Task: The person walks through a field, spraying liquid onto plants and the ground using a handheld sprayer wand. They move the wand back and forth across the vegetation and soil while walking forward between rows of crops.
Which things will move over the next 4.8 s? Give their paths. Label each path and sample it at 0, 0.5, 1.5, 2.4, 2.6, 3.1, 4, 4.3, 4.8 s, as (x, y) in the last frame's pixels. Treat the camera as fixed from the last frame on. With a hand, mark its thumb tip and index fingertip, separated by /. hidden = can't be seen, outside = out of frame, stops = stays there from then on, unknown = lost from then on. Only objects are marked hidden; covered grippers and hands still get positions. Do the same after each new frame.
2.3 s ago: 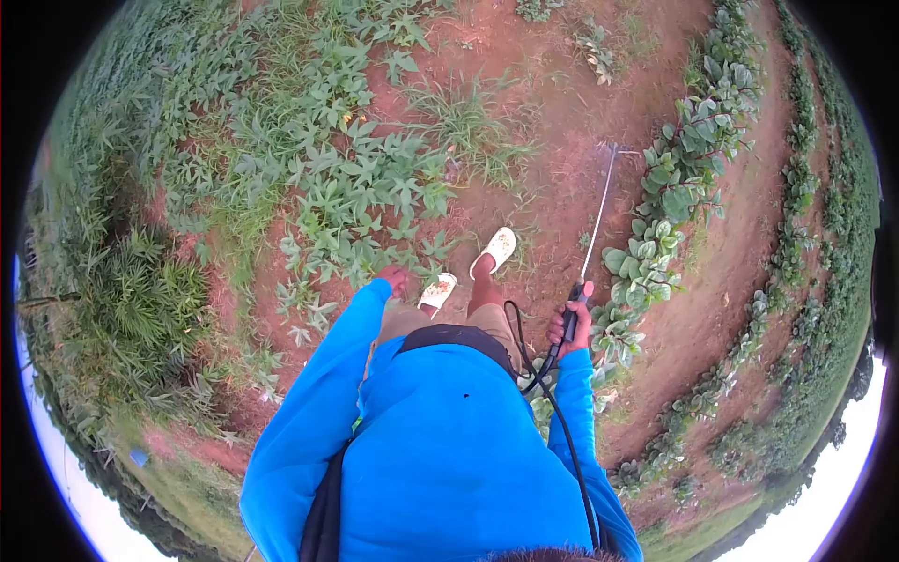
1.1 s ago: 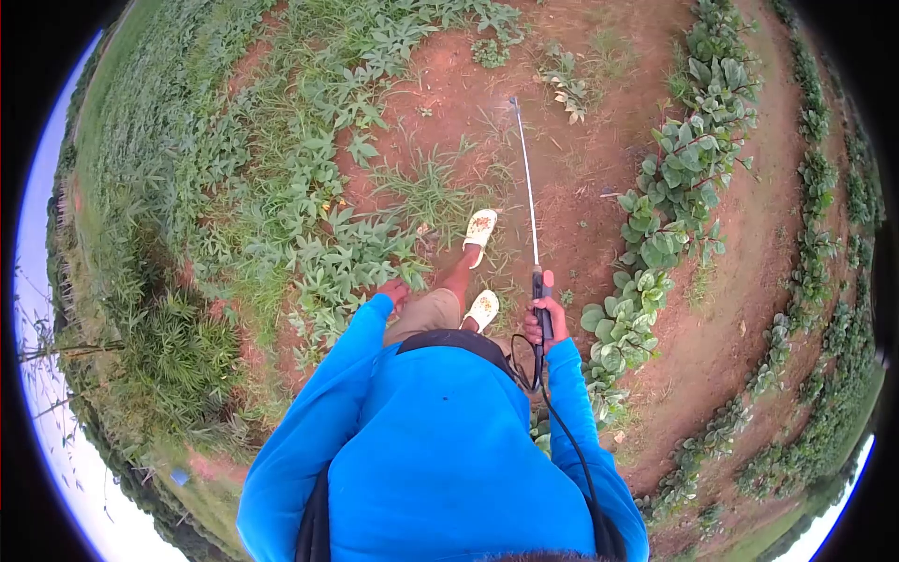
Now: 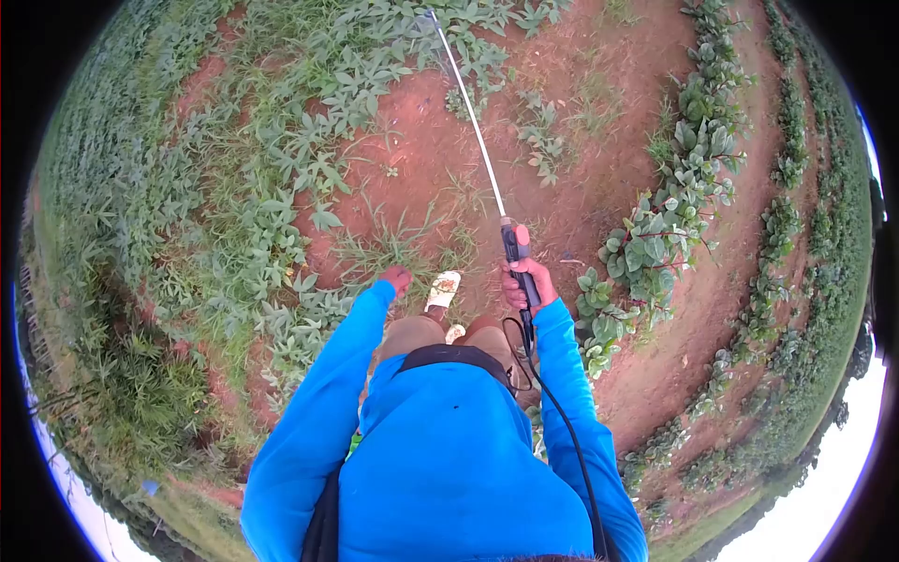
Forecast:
metal sprayer wand with black handle: (489, 166) (606, 187) (526, 32) (688, 71) (660, 39) outside (702, 24) outside outside
left hand: (410, 276)/(409, 280) (416, 257)/(415, 261) (473, 131)/(474, 137) (513, 67)/(509, 72) (510, 55)/(508, 60) (536, 50)/(531, 54) (601, 4)/(599, 9) outside outside
right hand: (516, 264)/(511, 270) (595, 253)/(586, 262) (580, 108)/(564, 112) (687, 101)/(680, 106) (672, 76)/(665, 80) (651, 22)/(646, 27) (708, 43)/(706, 46) (699, 17)/(694, 19) outside

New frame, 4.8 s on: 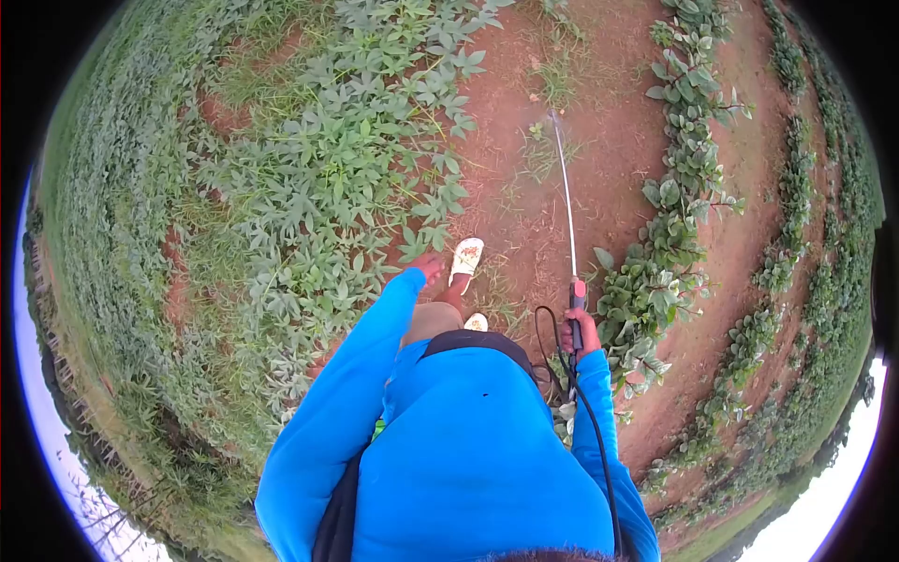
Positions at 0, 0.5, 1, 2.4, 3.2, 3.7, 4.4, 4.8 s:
metal sprayer wand with black handle: (572, 232) (582, 169) (555, 96) outside outside outside outside outside
left hand: (442, 263)/(442, 267) (435, 233)/(434, 237) (450, 202)/(448, 208) (520, 27)/(520, 33) (502, 27)/(500, 32) outside outside outside
right hand: (568, 314)/(568, 322) (588, 251)/(587, 262) (582, 177)/(581, 187) (630, 11)/(627, 17) outside outside outside outside

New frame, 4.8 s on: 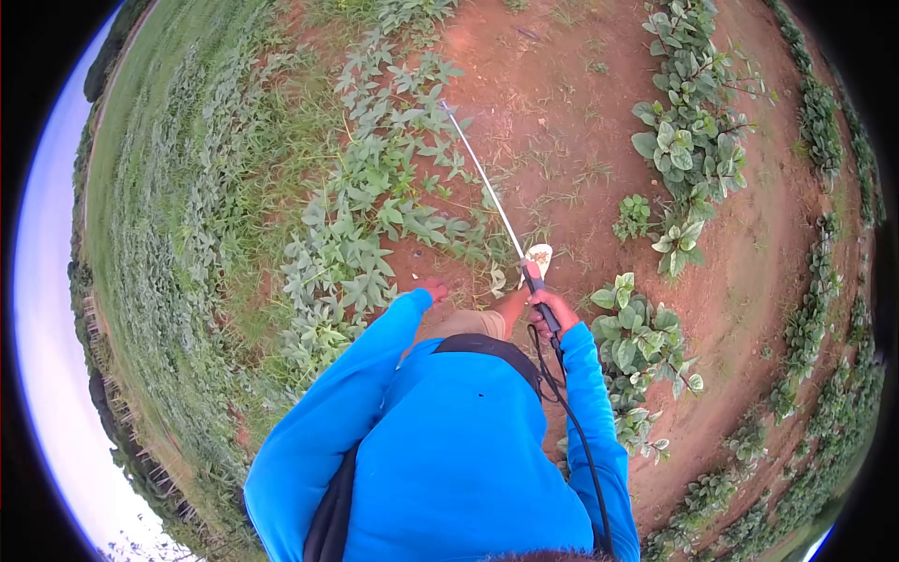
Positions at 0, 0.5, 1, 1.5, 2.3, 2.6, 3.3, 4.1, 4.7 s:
metal sprayer wand with black handle: (503, 215) (486, 140) (632, 131) (521, 29) (593, 15) (638, 15) outside outside outside
left hand: (449, 290)/(448, 293) (514, 224)/(514, 231) (496, 209)/(496, 215) (496, 126)/(497, 133) (490, 59)/(491, 65) (505, 47)/(505, 56) outside outside outside
right hand: (536, 295)/(535, 304) (552, 213)/(548, 223) (660, 199)/(662, 211) (563, 63)/(566, 73) (627, 48)/(631, 57) (650, 39)/(648, 45) outside outside outside

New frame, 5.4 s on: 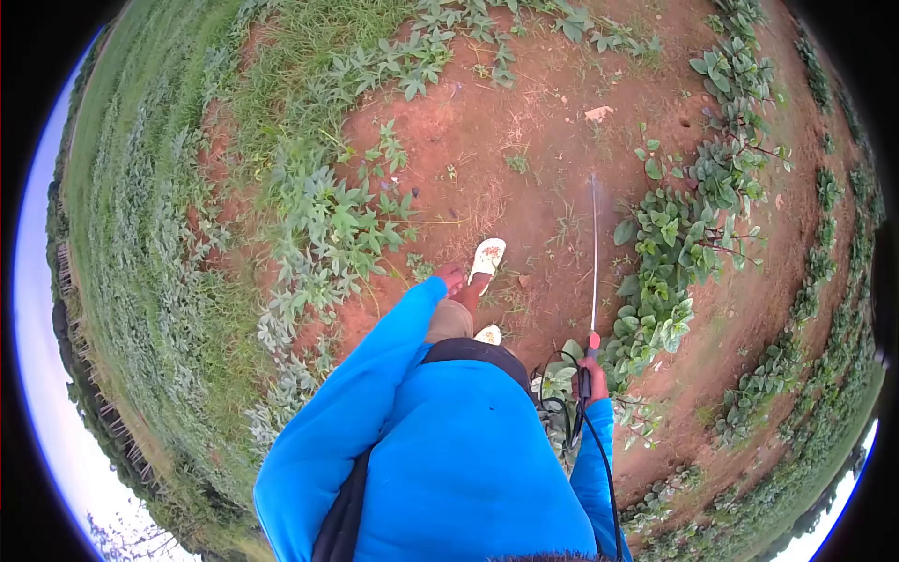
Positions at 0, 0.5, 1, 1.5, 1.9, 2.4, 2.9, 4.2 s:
metal sprayer wand with black handle: (594, 288) (428, 158) (547, 146) (633, 122) (586, 36) (661, 66) (693, 19) outside
left hand: (464, 276)/(463, 279) (436, 227)/(439, 229) (458, 205)/(458, 210) (470, 156)/(467, 162) (514, 69)/(514, 76) (513, 70)/(510, 77) (556, 0)/(556, 7) outside
right hand: (584, 360)/(587, 373) (480, 220)/(484, 228) (566, 224)/(568, 236) (627, 171)/(623, 181) (624, 92)/(625, 101) (678, 108)/(673, 116) (703, 43)/(698, 45) (711, 16)/(711, 20)

